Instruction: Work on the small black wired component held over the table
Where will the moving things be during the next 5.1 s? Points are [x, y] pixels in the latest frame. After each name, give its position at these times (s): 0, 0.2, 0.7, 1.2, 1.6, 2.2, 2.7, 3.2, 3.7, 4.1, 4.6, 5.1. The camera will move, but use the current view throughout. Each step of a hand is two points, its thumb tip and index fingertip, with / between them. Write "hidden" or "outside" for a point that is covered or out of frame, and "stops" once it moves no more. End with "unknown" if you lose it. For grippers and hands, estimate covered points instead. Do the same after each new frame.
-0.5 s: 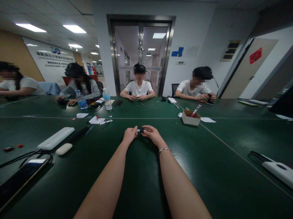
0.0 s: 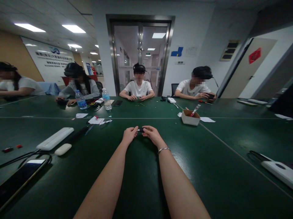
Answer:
left hand: [138, 127]/[138, 133] [139, 127]/[138, 132] [138, 126]/[138, 133] [140, 130]/[139, 127] [140, 131]/[139, 129] [136, 126]/[136, 132] [136, 126]/[137, 132] [137, 126]/[137, 132] [136, 126]/[137, 134] [135, 127]/[136, 135] [136, 127]/[136, 135] [137, 128]/[137, 132]

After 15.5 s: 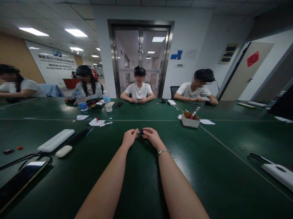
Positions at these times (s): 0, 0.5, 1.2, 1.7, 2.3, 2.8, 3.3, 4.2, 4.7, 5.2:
left hand: [138, 129]/[138, 134] [137, 129]/[138, 134] [137, 129]/[138, 131] [137, 129]/[138, 134] [138, 131]/[138, 132] [138, 132]/[139, 127] [138, 132]/[139, 130] stops

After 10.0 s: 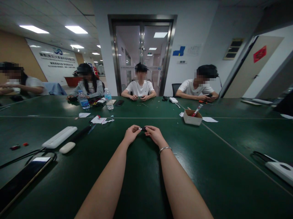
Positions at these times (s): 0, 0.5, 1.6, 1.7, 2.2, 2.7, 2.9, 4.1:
left hand: [141, 130]/[140, 129] [140, 128]/[140, 132] [141, 130]/[141, 130] [141, 130]/[140, 131] [140, 127]/[139, 134] [138, 126]/[137, 134] [138, 125]/[138, 134] [139, 127]/[139, 131]

